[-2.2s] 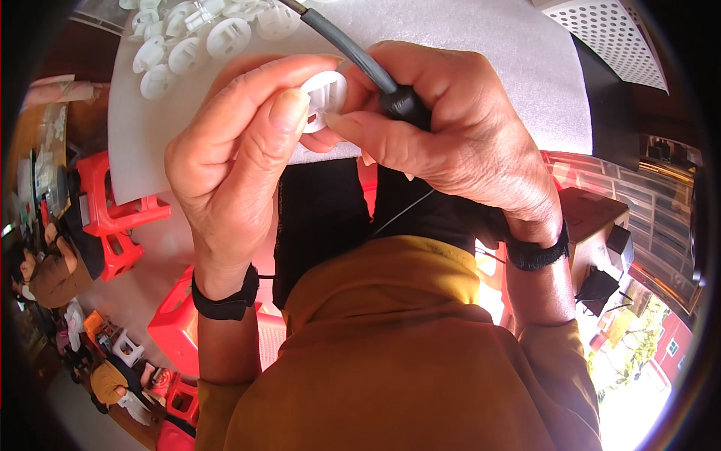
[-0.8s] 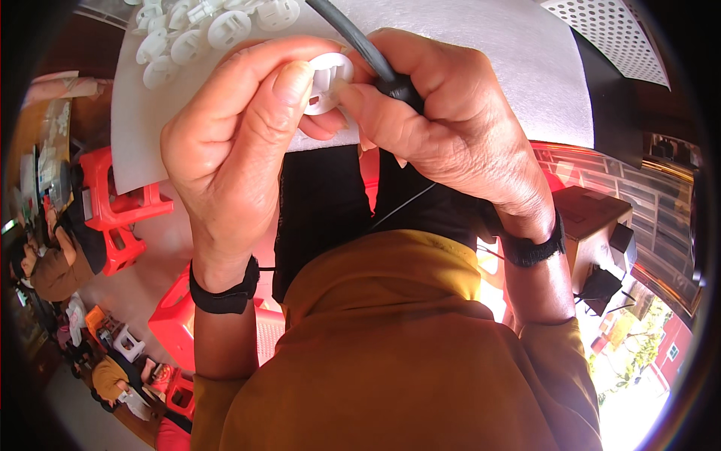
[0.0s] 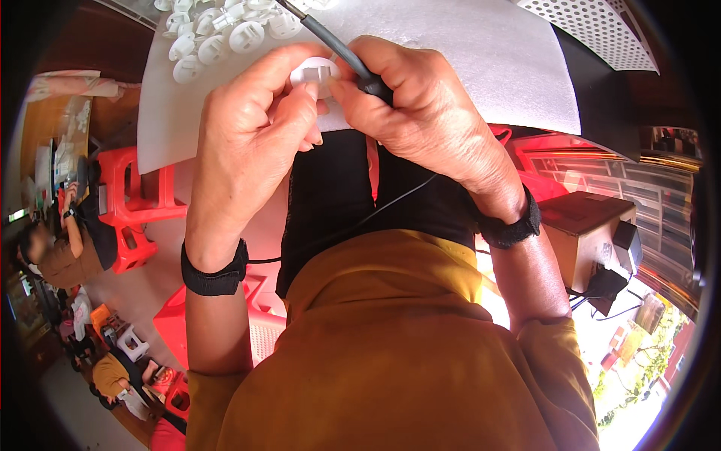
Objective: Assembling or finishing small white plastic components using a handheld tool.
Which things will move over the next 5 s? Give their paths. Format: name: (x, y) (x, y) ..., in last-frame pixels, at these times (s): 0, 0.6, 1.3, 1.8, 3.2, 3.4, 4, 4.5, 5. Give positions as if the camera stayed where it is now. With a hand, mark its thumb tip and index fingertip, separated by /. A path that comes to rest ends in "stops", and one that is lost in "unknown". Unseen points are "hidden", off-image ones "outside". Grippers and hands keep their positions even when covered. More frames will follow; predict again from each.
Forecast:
gray and black trimming tool: (355, 64) (351, 72) (343, 77) (349, 75) (344, 52) (372, 43) (378, 111) (363, 111) (350, 102)
round white plastic cap: (314, 77) (313, 81) (311, 83) (314, 84) (311, 74) (295, 61) (299, 60) (295, 62) (297, 68)
left hand: (309, 88)/(330, 61) (307, 80)/(332, 65) (301, 81)/(331, 73) (303, 88)/(313, 73) (296, 65)/(322, 54) (278, 52)/(306, 43) (276, 49)/(304, 37) (276, 55)/(302, 40) (289, 62)/(309, 46)
right hand: (340, 91)/(349, 86) (339, 94)/(348, 88) (331, 98)/(333, 86) (335, 100)/(340, 90) (316, 80)/(331, 92) (351, 75)/(359, 83) (377, 130)/(380, 121) (363, 127)/(368, 125) (369, 137)/(373, 133)

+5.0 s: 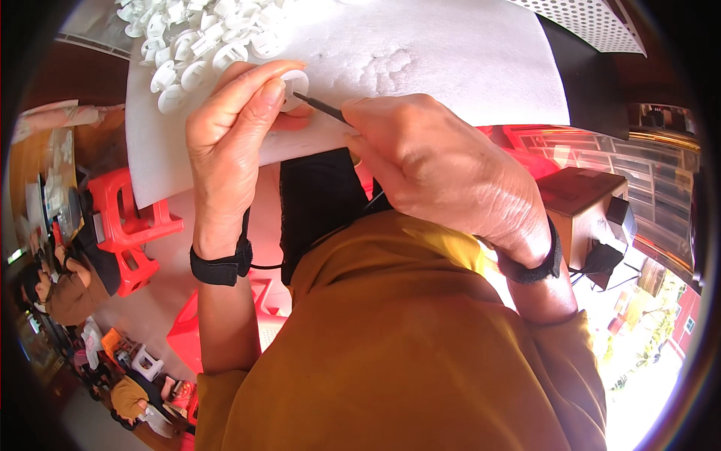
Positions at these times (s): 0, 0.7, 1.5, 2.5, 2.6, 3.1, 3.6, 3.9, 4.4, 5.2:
gray and black trimming tool: (347, 120) (367, 147) (334, 141) (398, 92) (379, 83) hidden outside outside (359, 28) (375, 43)
round white plastic cap: (290, 89) (272, 77) (269, 77) (297, 98) (330, 111) hidden hidden hidden hidden hidden
round white plastic cap: hidden hidden hidden hidden hidden hidden hidden hidden (299, 59) (315, 69)
left hand: (280, 84)/(299, 64) (246, 75)/(271, 44) (249, 85)/(269, 50) (269, 98)/(277, 53) (301, 108)/(301, 50) (316, 77)/(329, 52) (324, 83)/(341, 64) (313, 77)/(329, 55) (277, 74)/(306, 44) (287, 68)/(315, 58)
right hand: (370, 153)/(373, 149) (378, 180)/(375, 161) (345, 165)/(342, 142) (368, 135)/(378, 106) (351, 123)/(377, 105) unknown

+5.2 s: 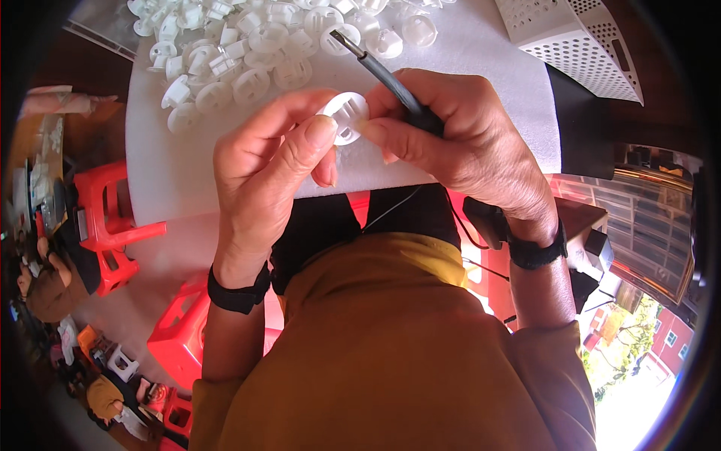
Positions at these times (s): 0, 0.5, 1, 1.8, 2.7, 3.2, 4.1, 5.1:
gray and black trimming tool: (406, 98) (400, 101) (400, 103) (396, 115) (383, 119) (377, 129) (417, 80) (415, 143)
round white plastic cap: (345, 117) (345, 118) (349, 122) (347, 111) (343, 113) (350, 107) (362, 99) (354, 92)
left hand: (321, 116)/(344, 103) (325, 111)/(346, 106) (331, 116)/(350, 107) (343, 127)/(355, 88) (338, 114)/(361, 98) (346, 119)/(368, 99) (341, 91)/(366, 78) (343, 88)/(354, 75)
right hand: (371, 121)/(392, 135) (373, 132)/(367, 124) (374, 132)/(370, 126) (370, 126)/(372, 109) (379, 128)/(374, 111) (385, 141)/(375, 120) (371, 108)/(380, 118) (422, 165)/(409, 146)

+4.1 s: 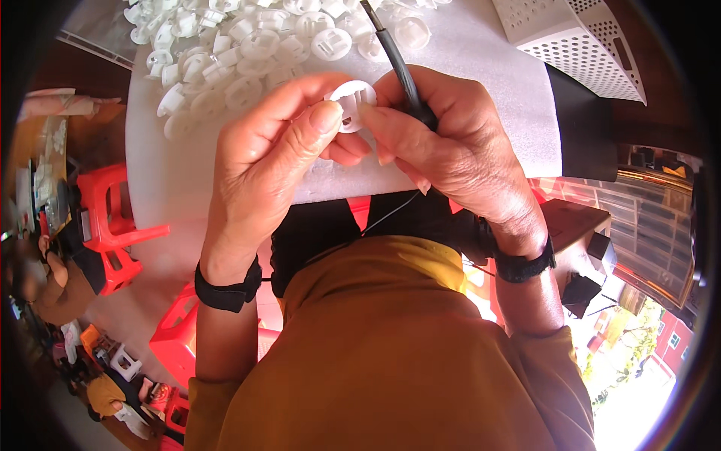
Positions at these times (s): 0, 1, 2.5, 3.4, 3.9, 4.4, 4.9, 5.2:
gray and black trimming tool: (408, 86) (408, 149) (397, 173) (383, 158) (393, 120) (622, 42) (462, 26) (457, 32)
round white plastic cap: (351, 106) (345, 99) (322, 99) (324, 105) (319, 108) (578, 18) hidden hidden
left hand: (329, 99)/(357, 84) (334, 95)/(346, 81) (299, 92)/(329, 74) (294, 108)/(324, 74) (293, 94)/(330, 73) (312, 116)/(336, 85) (320, 116)/(345, 92) (315, 110)/(338, 75)
right hand: (360, 116)/(371, 125) (416, 172)/(403, 152) (392, 188)/(384, 179) (407, 183)/(393, 148) (367, 132)/(369, 140) (595, 38)/(583, 49) (434, 28)/(460, 39) (429, 40)/(457, 57)

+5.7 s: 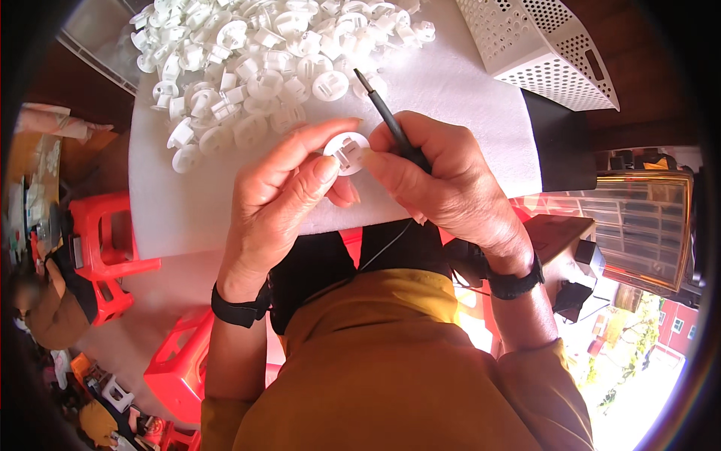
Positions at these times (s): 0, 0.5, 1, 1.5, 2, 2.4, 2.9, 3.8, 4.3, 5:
gray and black trimming tool: (400, 138) (403, 124) (392, 140) (390, 142) (389, 145) (387, 146) (383, 147) (388, 149) (390, 151) (416, 159)
round white plastic cap: (347, 153) (350, 160) (341, 149) (343, 156) (345, 154) (346, 157) (344, 156) (349, 157) (351, 159) (369, 154)
left hand: (329, 161)/(347, 127) (341, 168)/(347, 126) (344, 166)/(336, 124) (323, 169)/(332, 125) (324, 169)/(338, 130) (326, 168)/(339, 131) (323, 167)/(337, 129) (331, 167)/(355, 131) (335, 165)/(352, 129) (346, 158)/(364, 146)
right hand: (374, 163)/(383, 172) (374, 150)/(378, 156) (359, 168)/(367, 176) (359, 174)/(366, 171) (358, 175)/(360, 168) (357, 175)/(359, 172) (356, 171)/(361, 171) (364, 174)/(377, 170) (364, 174)/(377, 170) (381, 176)/(389, 171)

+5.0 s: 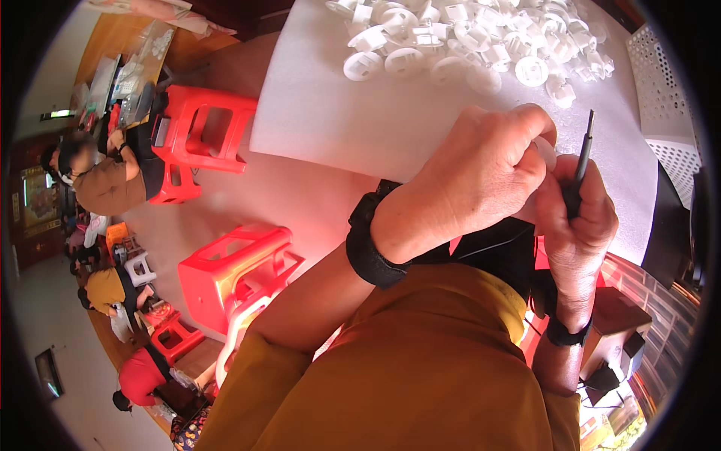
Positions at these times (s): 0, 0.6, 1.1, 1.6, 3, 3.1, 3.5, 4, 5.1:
gray and black trimming tool: (578, 178) (576, 176) (588, 164) (576, 159) (560, 205) (557, 203) (555, 202) (553, 200) (544, 199)
round white plastic cap: (544, 152) (544, 152) (551, 151) (534, 150) (527, 130) (527, 129) (528, 133) stops
left hand: (524, 144)/(539, 142) (523, 148)/(537, 152) (539, 146)/(558, 130) (526, 142)/(536, 119) (516, 124)/(528, 103) (515, 125)/(527, 103) (518, 130)/(529, 107) (521, 131)/(531, 108) (513, 128)/(525, 110)
right hand: (541, 177)/(552, 176) (541, 177)/(551, 176) (554, 165)/(552, 169) (546, 172)/(545, 169) (556, 224)/(553, 201) (553, 222)/(550, 201) unknown

